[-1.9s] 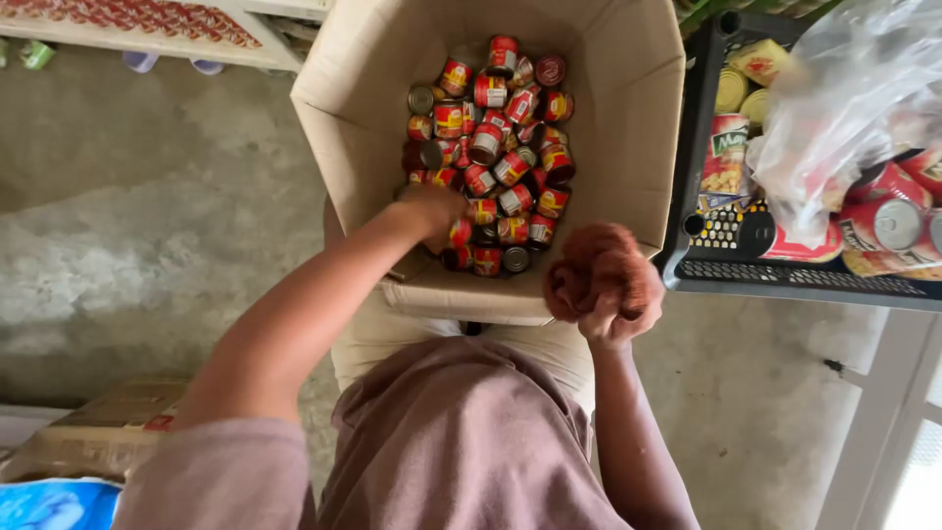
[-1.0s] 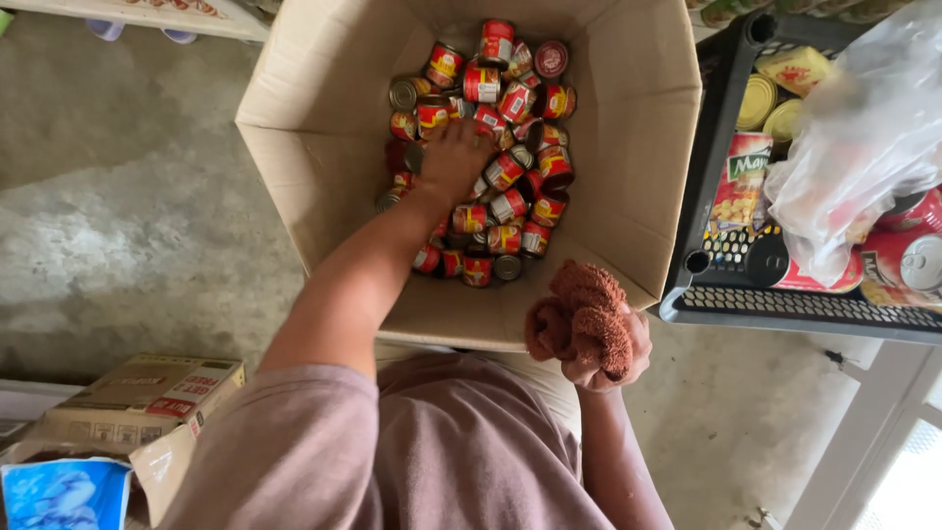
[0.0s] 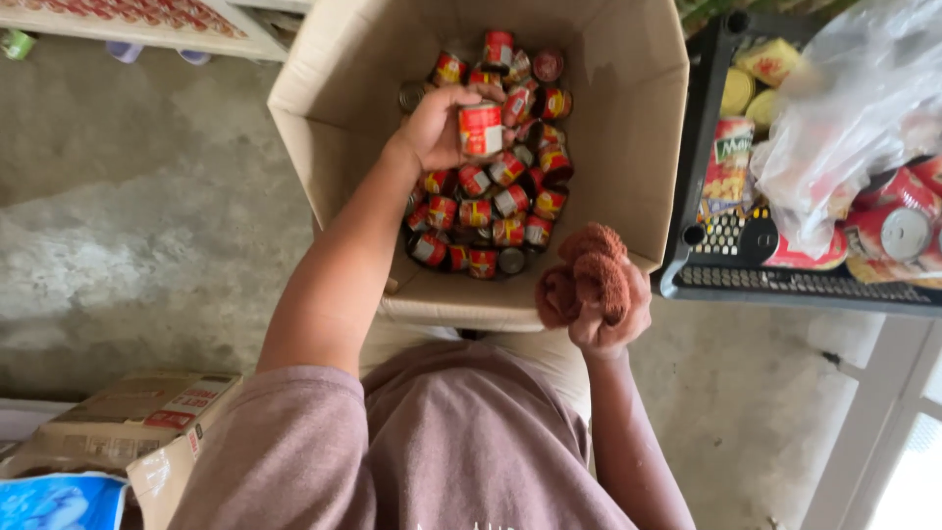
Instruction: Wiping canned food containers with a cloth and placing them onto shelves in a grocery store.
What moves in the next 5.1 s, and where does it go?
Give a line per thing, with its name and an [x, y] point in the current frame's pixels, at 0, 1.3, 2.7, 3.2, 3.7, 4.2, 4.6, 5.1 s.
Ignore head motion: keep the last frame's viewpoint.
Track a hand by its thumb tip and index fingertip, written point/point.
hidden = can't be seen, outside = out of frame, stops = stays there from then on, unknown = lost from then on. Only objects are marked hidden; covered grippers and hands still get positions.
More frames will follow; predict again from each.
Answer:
rust-brown cloth: [586, 280] [590, 266] [576, 255] [592, 270] [568, 237] [594, 267] [594, 276] [620, 300]
small red Lucky 7 can: hidden hidden hidden hidden [536, 290] [551, 320] [534, 322] [513, 319]
left hand: [475, 99]/[502, 96] [458, 181]/[453, 181] [442, 209]/[448, 201] [438, 220]/[444, 209] [547, 310]/[524, 257] [550, 340]/[549, 288] [541, 362]/[532, 284] [525, 360]/[529, 253]
right hand: [588, 292]/[588, 263] [583, 295]/[608, 255] [574, 267]/[569, 264] [606, 282]/[585, 263] [583, 244]/[565, 255] [609, 292]/[604, 271] [600, 302]/[596, 280] [665, 318]/[673, 304]

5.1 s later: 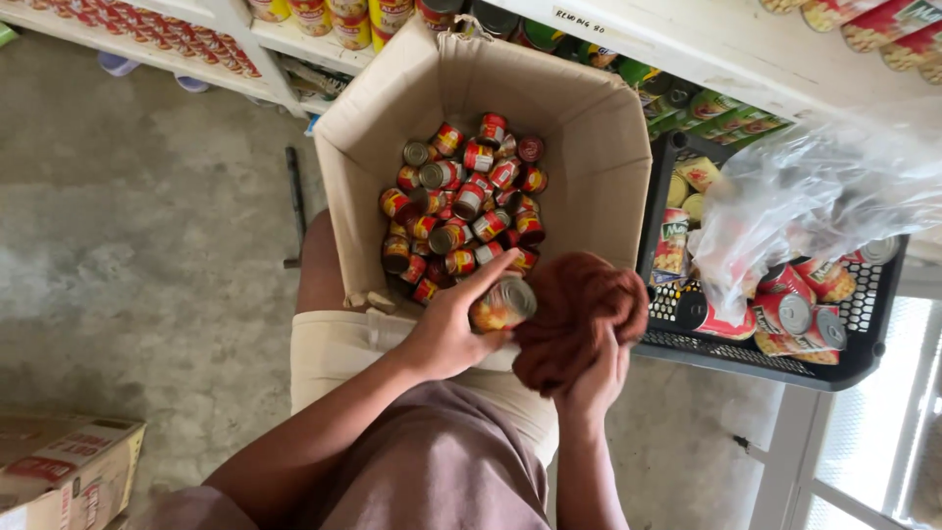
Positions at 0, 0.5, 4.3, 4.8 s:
rust-brown cloth: [577, 317] [507, 307] [617, 274] [562, 250]
left hand: [509, 342]/[518, 250] [510, 330]/[501, 233] unknown
right hand: [613, 329]/[618, 321] [490, 347]/[505, 314] [619, 283]/[628, 272] [566, 240]/[603, 229]

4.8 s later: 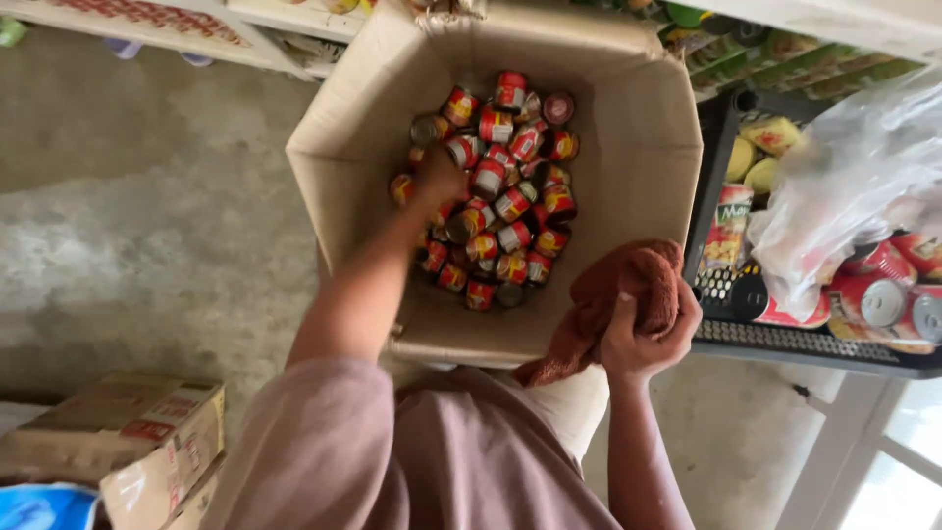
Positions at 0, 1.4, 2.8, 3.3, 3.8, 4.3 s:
rust-brown cloth: [618, 302] [615, 312] [597, 400] [565, 399] [561, 397] [554, 397]
small red Lucky 7 can: hidden hidden [553, 432] [518, 401] [514, 392] [535, 378]
left hand: [457, 172]/[448, 161] [445, 167]/[428, 150] [545, 437]/[550, 410] [557, 426]/[557, 386] [539, 399]/[546, 335] [567, 415]/[519, 339]
right hand: [624, 289]/[674, 280] [638, 300]/[678, 287] [584, 420]/[565, 410] [565, 436]/[556, 390] [553, 415]/[552, 397] [573, 371]/[562, 386]

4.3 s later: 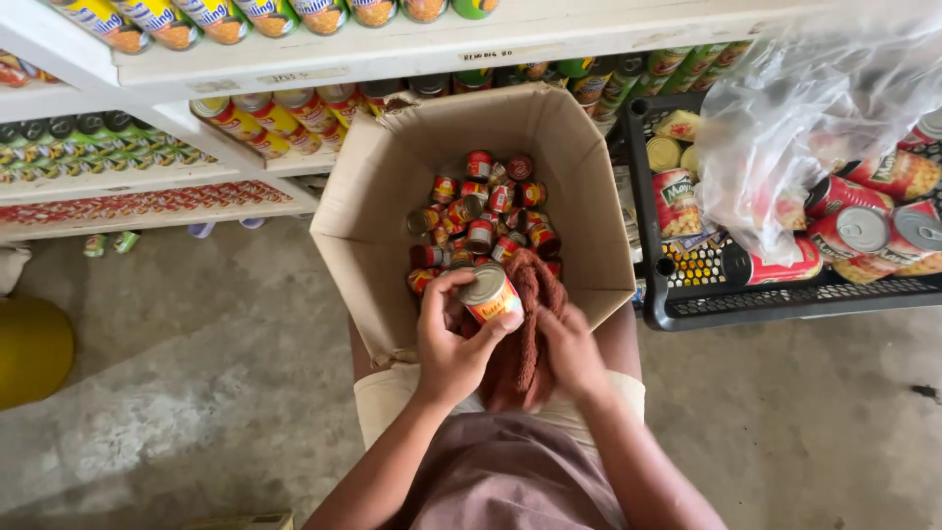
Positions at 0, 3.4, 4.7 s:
rust-brown cloth: [527, 331] [558, 311] hidden
left hand: [521, 319]/[474, 276] [615, 40]/[632, 18] [500, 186]/[497, 192]
right hand: [536, 305]/[530, 321] [567, 299]/[572, 305] unknown

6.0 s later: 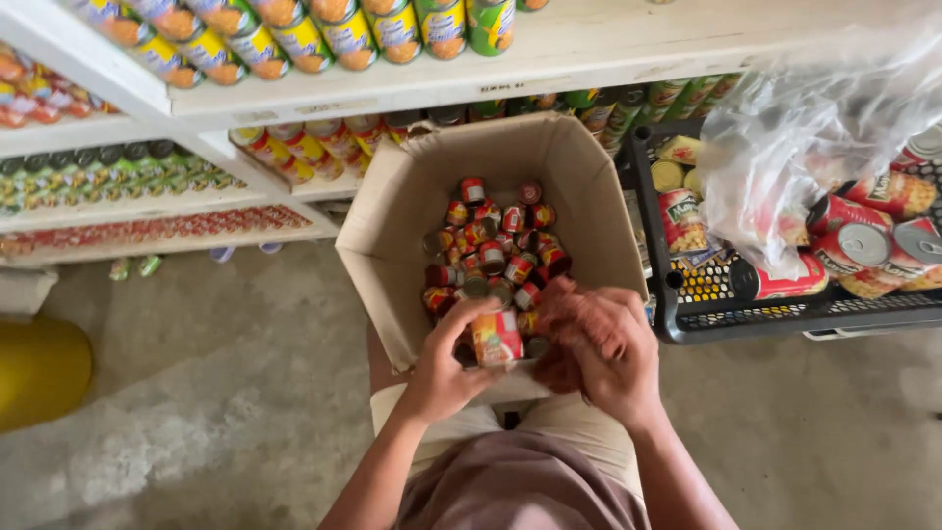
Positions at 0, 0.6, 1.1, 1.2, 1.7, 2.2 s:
rust-brown cloth: [574, 327] [562, 339] [592, 339] [568, 355] [541, 373] [591, 331]
small red Lucky 7 can: [496, 337] [517, 338] [513, 347] [510, 343] [502, 354] [522, 343]
left hand: [513, 374]/[495, 303] [518, 365]/[510, 308] [514, 370]/[519, 317] stops
right hand: [561, 338]/[569, 310] [567, 325]/[572, 317] [578, 335]/[585, 315] [554, 367]/[562, 351] [540, 367]/[544, 365] [582, 328]/[580, 315]

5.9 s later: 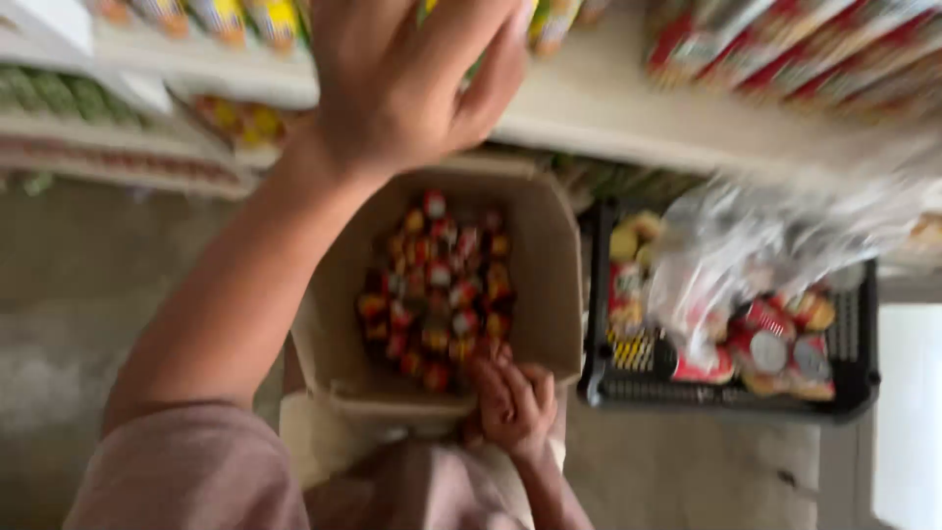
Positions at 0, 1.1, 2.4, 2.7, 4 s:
rust-brown cloth: [489, 375] [502, 363] [512, 378] [516, 388] [461, 333]
left hand: [481, 64]/[487, 65] [452, 282]/[431, 260] [460, 285]/[451, 258] [465, 275]/[447, 238] [446, 313]/[451, 292]
right hand: [496, 382]/[502, 362] [500, 376]/[518, 348] [515, 383]/[526, 356] [522, 389]/[528, 360] [463, 344]/[449, 316]

